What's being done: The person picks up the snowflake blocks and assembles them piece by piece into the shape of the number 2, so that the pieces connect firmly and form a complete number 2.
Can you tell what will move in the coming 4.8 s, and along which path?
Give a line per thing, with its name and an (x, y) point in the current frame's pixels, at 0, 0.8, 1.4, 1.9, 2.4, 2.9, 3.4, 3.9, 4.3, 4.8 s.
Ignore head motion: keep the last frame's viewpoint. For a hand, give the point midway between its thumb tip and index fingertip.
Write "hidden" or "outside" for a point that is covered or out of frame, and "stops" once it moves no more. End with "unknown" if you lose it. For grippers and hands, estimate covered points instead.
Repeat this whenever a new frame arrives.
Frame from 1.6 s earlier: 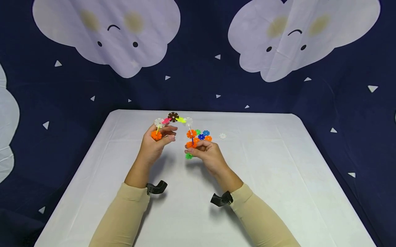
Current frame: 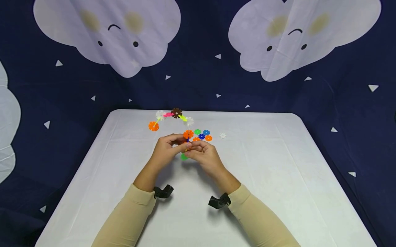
multicolored snowflake block chain: (184, 119) (181, 119) (185, 119) (182, 119) (175, 118) (176, 119) (175, 117) (174, 117) (176, 121) (180, 121)
orange snowflake block: (190, 144) (190, 144) (190, 144) (190, 144) (190, 144) (190, 144) (190, 144) (188, 144) (191, 147) (191, 153)
left hand: (189, 142) (188, 148) (190, 146) (190, 146) (185, 145) (184, 146) (183, 144) (182, 143) (181, 146) (186, 149)
right hand: (187, 150) (188, 150) (189, 150) (190, 149) (204, 137) (204, 143) (199, 150) (189, 145) (190, 148) (192, 153)

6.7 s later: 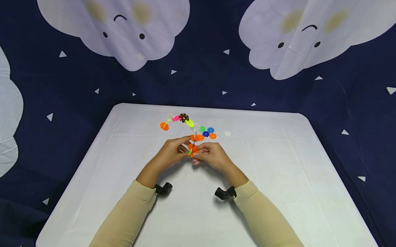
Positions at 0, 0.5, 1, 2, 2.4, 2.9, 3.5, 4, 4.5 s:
dark blue snowflake block: (205, 134) (205, 134) (205, 134) (210, 146) (201, 149) (198, 150) stops
right hand: (195, 154) (194, 153) (206, 141) (207, 145) (202, 148) (200, 148) (198, 148) stops

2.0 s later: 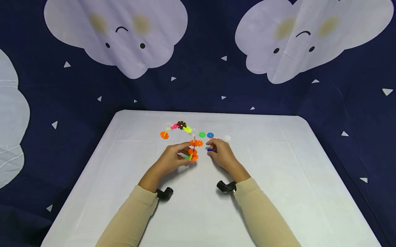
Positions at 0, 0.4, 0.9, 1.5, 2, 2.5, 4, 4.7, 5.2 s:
multicolored snowflake block chain: (188, 130) (186, 128) (188, 128) (187, 126) (186, 126) (185, 127) (181, 123) (166, 121) (167, 123)
orange snowflake block: (194, 158) (193, 155) (193, 157) (193, 156) (192, 155) (191, 155) (191, 152) (194, 150) (194, 150)
dark blue snowflake block: (210, 150) (201, 153) (198, 154) (198, 153) (197, 154) (197, 155) (203, 154) stops
left hand: (193, 154) (192, 152) (191, 151) (190, 151) (190, 151) (190, 151) (187, 148) (179, 144) (185, 144)
right hand: (207, 149) (202, 152) (200, 152) (198, 152) (197, 152) (196, 153) (193, 155) (197, 153) (197, 152)

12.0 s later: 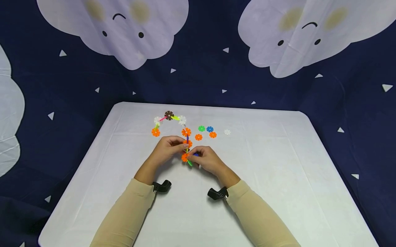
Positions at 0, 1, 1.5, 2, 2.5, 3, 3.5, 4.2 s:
multicolored snowflake block chain: (177, 119) (175, 120) (172, 119) (176, 122) (175, 122) (169, 121) (170, 119) (174, 119)
orange snowflake block: (185, 157) (186, 156) (187, 157) (186, 158) (188, 154) (186, 149) (188, 149) (185, 156)
dark blue snowflake block: (196, 154) (198, 153) (198, 153) (199, 153) (202, 149) (200, 149) (202, 147) (199, 151)
right hand: (188, 158) (190, 156) (190, 157) (191, 157) (191, 151) (190, 151) (192, 150) (190, 155)

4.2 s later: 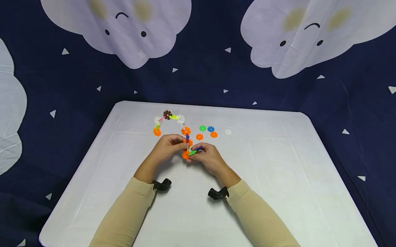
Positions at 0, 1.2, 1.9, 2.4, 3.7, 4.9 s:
multicolored snowflake block chain: (175, 119) (179, 118) (182, 114) (179, 116) (180, 113) (172, 113)
dark blue snowflake block: (200, 151) (200, 149) (200, 147) (200, 147) (200, 143) (196, 151)
right hand: (191, 155) (192, 153) (191, 152) (192, 153) (198, 143) (190, 153)

